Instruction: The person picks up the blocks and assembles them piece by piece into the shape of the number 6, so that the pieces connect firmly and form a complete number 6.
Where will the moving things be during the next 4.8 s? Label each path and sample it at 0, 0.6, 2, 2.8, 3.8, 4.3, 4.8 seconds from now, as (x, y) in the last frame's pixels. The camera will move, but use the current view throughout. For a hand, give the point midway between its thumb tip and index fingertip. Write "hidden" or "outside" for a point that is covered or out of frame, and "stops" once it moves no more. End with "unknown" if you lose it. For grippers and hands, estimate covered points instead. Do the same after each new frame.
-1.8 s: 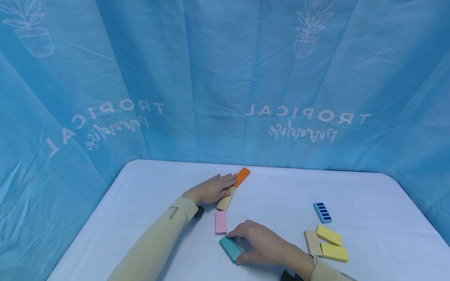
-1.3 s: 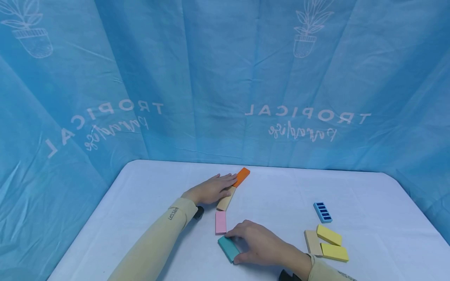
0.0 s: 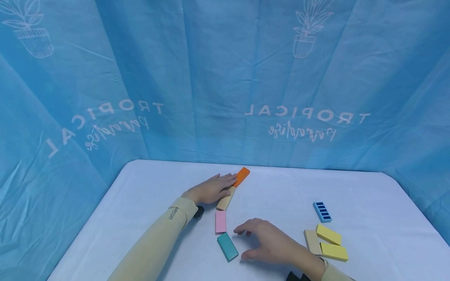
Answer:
blue block with dark stripes: (322, 212) (322, 212) (322, 212) (322, 211) (322, 211) (319, 206) (309, 209)
right hand: (231, 243) (257, 224) (308, 205) (313, 208) (314, 210) (311, 206) (301, 209)

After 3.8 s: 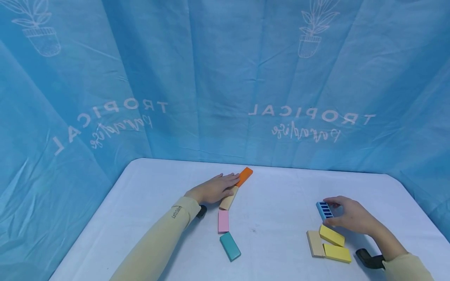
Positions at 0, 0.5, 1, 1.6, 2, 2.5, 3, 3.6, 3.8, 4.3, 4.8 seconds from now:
blue block with dark stripes: (326, 212) (323, 207) (313, 210) (297, 220) (288, 229) (275, 239) (266, 246) (259, 252) stops
right hand: (317, 210) (314, 207) (304, 209) (288, 219) (278, 229) (265, 238) (255, 246) (250, 253) (249, 254) (251, 252) (253, 254)

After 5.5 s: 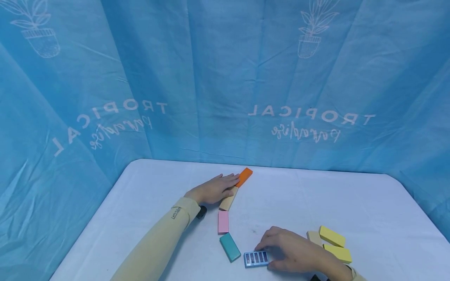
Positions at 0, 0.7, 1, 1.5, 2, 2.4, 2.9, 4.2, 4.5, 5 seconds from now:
right hand: (254, 257) (251, 259) (250, 258) (251, 258) (256, 254) (272, 240) (293, 229) (321, 230) stops

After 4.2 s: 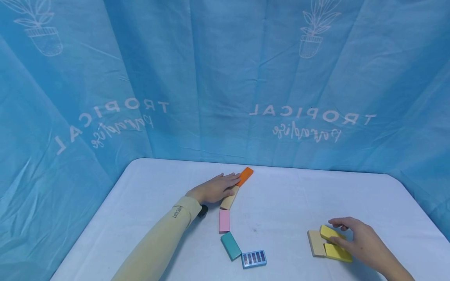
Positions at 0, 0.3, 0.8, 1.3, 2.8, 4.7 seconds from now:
yellow block: (333, 233) (332, 233) (331, 229) (331, 227) (332, 223) (305, 217)
right hand: (322, 229) (321, 233) (320, 229) (327, 228) (327, 225) (298, 218)

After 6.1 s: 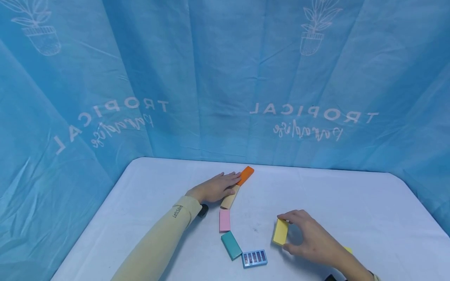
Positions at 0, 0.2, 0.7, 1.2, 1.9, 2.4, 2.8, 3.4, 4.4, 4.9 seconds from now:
yellow block: (281, 232) (279, 234) (275, 238) (274, 242) stops
right hand: (273, 231) (271, 233) (268, 237) (266, 242) (265, 242) (264, 241) (268, 236) (284, 225) (304, 221) (306, 230)

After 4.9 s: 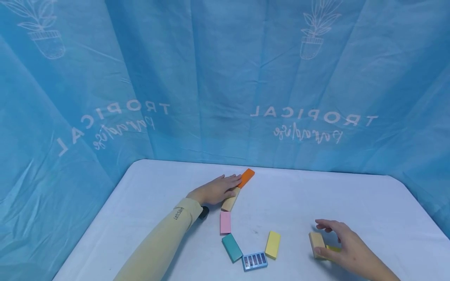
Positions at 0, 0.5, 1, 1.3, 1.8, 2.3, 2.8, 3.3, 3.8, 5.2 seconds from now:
plain wooden block: (317, 243) (317, 243) (318, 245) (318, 245) (317, 244) (316, 243) (312, 238) (305, 231) (300, 226) (281, 219)
right hand: (306, 232) (308, 239) (308, 242) (308, 243) (308, 243) (307, 241) (301, 235) (295, 230) (289, 224) (271, 218)

